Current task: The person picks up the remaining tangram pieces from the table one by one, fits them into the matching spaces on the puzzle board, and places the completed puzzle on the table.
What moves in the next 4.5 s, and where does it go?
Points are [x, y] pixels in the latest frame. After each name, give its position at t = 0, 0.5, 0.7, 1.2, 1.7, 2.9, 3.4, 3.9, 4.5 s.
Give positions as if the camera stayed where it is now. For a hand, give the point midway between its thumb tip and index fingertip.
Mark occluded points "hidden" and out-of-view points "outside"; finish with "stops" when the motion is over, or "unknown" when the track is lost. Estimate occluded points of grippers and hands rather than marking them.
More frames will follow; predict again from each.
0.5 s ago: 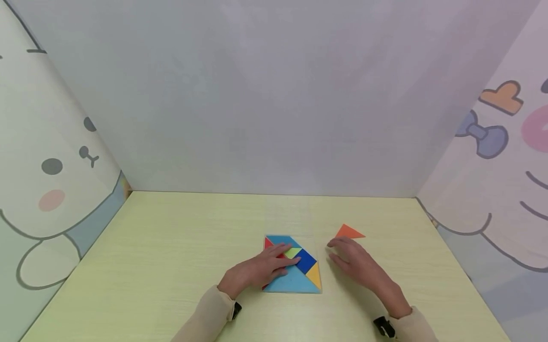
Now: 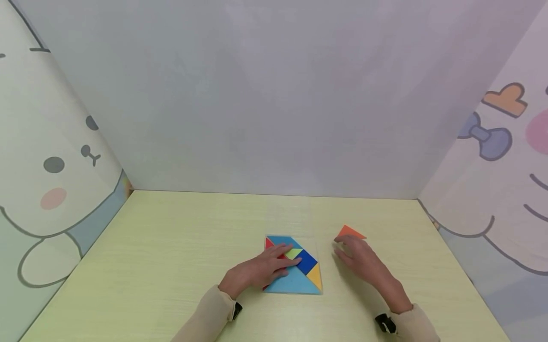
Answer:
right hand: [337, 251] [342, 248] [345, 246] [347, 242] stops

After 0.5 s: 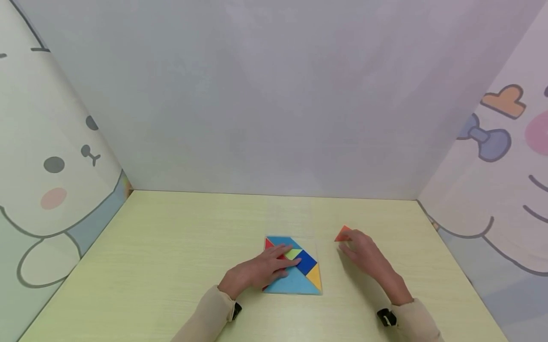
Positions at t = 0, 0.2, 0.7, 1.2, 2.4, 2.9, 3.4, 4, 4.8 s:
orange triangle tangram piece: [347, 234] [347, 234] [346, 235] [346, 235] [344, 236] [344, 236] [342, 238] [344, 240] [336, 240]

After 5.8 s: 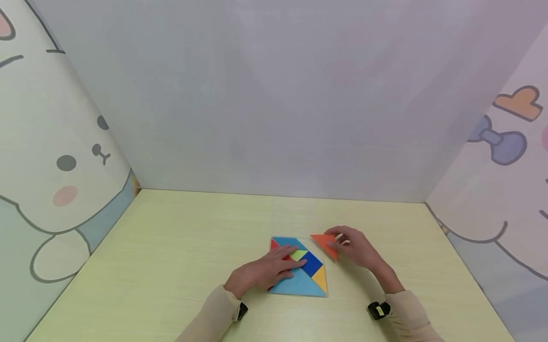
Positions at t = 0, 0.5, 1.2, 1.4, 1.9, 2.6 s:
orange triangle tangram piece: [327, 243] [321, 244] [315, 245] stops
right hand: [329, 243] [322, 243] [316, 245] stops

